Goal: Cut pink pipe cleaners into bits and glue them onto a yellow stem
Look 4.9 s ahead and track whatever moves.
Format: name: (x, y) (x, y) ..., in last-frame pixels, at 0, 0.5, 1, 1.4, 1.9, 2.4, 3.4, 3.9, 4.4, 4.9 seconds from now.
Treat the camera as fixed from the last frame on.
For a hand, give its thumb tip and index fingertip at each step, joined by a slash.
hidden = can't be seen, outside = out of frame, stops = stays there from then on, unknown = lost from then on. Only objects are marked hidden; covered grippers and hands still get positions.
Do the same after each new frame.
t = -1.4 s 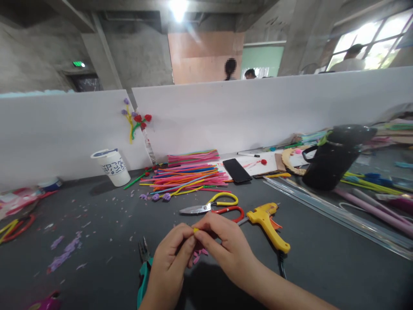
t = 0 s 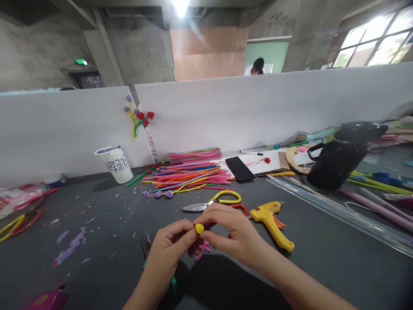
yellow pipe cleaner with coiled tip: (199, 228) (199, 229) (199, 226) (198, 227) (198, 228) (197, 228) (188, 267) stops
left hand: (200, 231)/(202, 241) (201, 231)/(202, 243) (200, 228)/(202, 235) (201, 229)/(202, 241) (201, 231)/(202, 243) (200, 230)/(202, 242) (197, 226)/(197, 233) (198, 228)/(197, 227) (195, 234)/(196, 235) (196, 233)/(197, 238)
right hand: (201, 234)/(196, 231) (201, 233)/(196, 234) (202, 227)/(195, 228) (202, 226)/(195, 229) (202, 228)/(196, 232) (201, 227)/(195, 231) (200, 228)/(196, 230) (196, 225)/(201, 226) (199, 229)/(201, 228) (198, 231)/(202, 230)

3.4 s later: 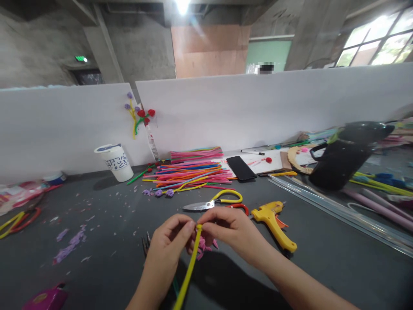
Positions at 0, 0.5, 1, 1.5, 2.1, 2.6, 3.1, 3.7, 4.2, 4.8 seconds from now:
yellow pipe cleaner with coiled tip: (190, 267) (189, 265) (190, 266) (188, 268) (207, 266) (211, 267) (206, 267) (209, 265) (210, 265) (201, 267)
left hand: (199, 226)/(199, 232) (201, 228)/(199, 226) (198, 233)/(199, 235) stops
right hand: (202, 227)/(199, 230) (199, 225)/(203, 226) (201, 228)/(204, 227) (200, 230)/(204, 229) (200, 230)/(200, 231) (202, 230)/(202, 233) (202, 231)/(202, 235) (198, 231)/(205, 235) (198, 226)/(203, 231) (199, 228)/(204, 231)

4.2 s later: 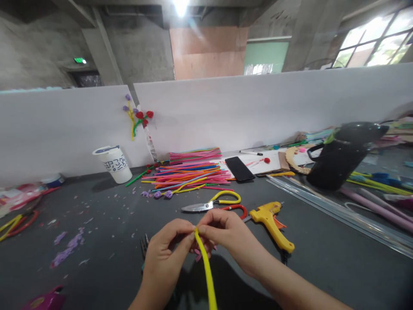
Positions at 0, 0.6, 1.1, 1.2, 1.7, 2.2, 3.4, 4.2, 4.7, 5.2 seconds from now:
yellow pipe cleaner with coiled tip: (207, 267) (199, 269) (210, 269) (213, 268) (215, 264) (187, 267) (195, 230) (197, 228) (198, 230) (197, 232)
left hand: (193, 235)/(198, 236) (194, 235)/(200, 237) (194, 238)/(200, 239) (195, 237)/(201, 239) (195, 234)/(198, 233) (194, 229)/(192, 223) (197, 234)/(200, 238) (195, 234)/(198, 240) (195, 237)/(199, 241) (194, 239)/(199, 245)
right hand: (195, 228)/(200, 233) (197, 229)/(201, 233) (196, 233)/(203, 234) (196, 233)/(203, 235) (196, 227)/(203, 232) (200, 233)/(196, 230) (200, 235)/(195, 237) (198, 231)/(195, 227) (196, 236)/(195, 230) (198, 236)/(195, 239)

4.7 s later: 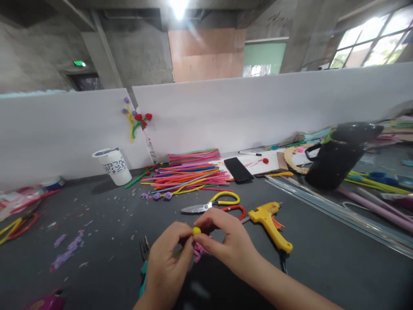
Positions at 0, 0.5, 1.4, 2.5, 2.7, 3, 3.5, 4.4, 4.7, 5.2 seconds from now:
yellow pipe cleaner with coiled tip: (196, 231) (195, 234) (184, 249) (196, 227) (196, 230) (183, 244) (188, 235) (164, 245) (168, 247) (171, 259)
left hand: (193, 238)/(197, 242) (192, 240)/(197, 246) (193, 231)/(196, 235) (200, 227)/(199, 239) (198, 229)/(197, 241) (193, 224)/(193, 226) (187, 224)/(185, 226) (163, 211)/(163, 217) (169, 212)/(169, 216) (178, 221)/(178, 223)
right hand: (194, 237)/(193, 231) (195, 237)/(193, 240) (199, 234)/(190, 221) (201, 231)/(193, 226) (199, 235)/(191, 233) (202, 219)/(193, 212) (185, 246)/(185, 245) (206, 248)/(195, 248) (221, 225)/(218, 228) (264, 218)/(270, 218)

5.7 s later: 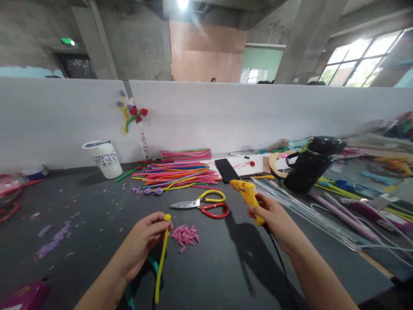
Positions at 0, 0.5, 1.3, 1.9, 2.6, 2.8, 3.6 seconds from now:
yellow pipe cleaner with coiled tip: (162, 258) (160, 253) (188, 237) (185, 233) (177, 252) (177, 253) (172, 246)
yellow hot glue gun: (248, 196) (208, 204) (204, 214) (201, 221) (199, 219) (197, 221) (209, 204)
left hand: (172, 222)/(171, 222) (181, 222)/(180, 224) (190, 237)/(187, 248) (189, 233)/(185, 242) (189, 235)/(187, 242) (189, 235)/(187, 243) (178, 222)/(178, 226)
right hand: (249, 207)/(245, 198) (200, 215)/(198, 211) unknown

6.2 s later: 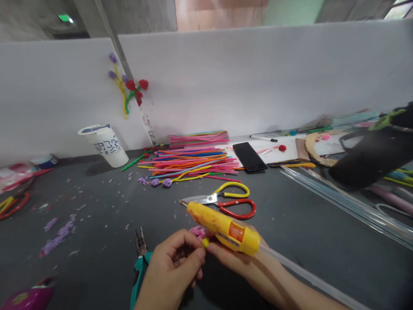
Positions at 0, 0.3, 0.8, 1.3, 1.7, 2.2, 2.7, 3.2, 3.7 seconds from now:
yellow pipe cleaner with coiled tip: (205, 244) (206, 242) (206, 240) (205, 237) (195, 229) (184, 228) stops
yellow hot glue gun: (224, 229) (226, 233) (227, 237) (222, 229) (244, 219) (260, 231) (256, 235) stops
left hand: (208, 246)/(202, 256) (210, 248)/(206, 256) (211, 247)/(210, 253) (209, 242)/(206, 252) (195, 233)/(193, 234) (181, 230)/(184, 233) (177, 232)/(182, 235) stops
right hand: (208, 244)/(204, 236) (207, 244)/(205, 242) (210, 241)/(212, 249) (205, 240)/(204, 235) (224, 230)/(219, 233) (242, 247)/(239, 255) (239, 260)/(243, 271) (234, 256)/(246, 274) (235, 263)/(246, 279)

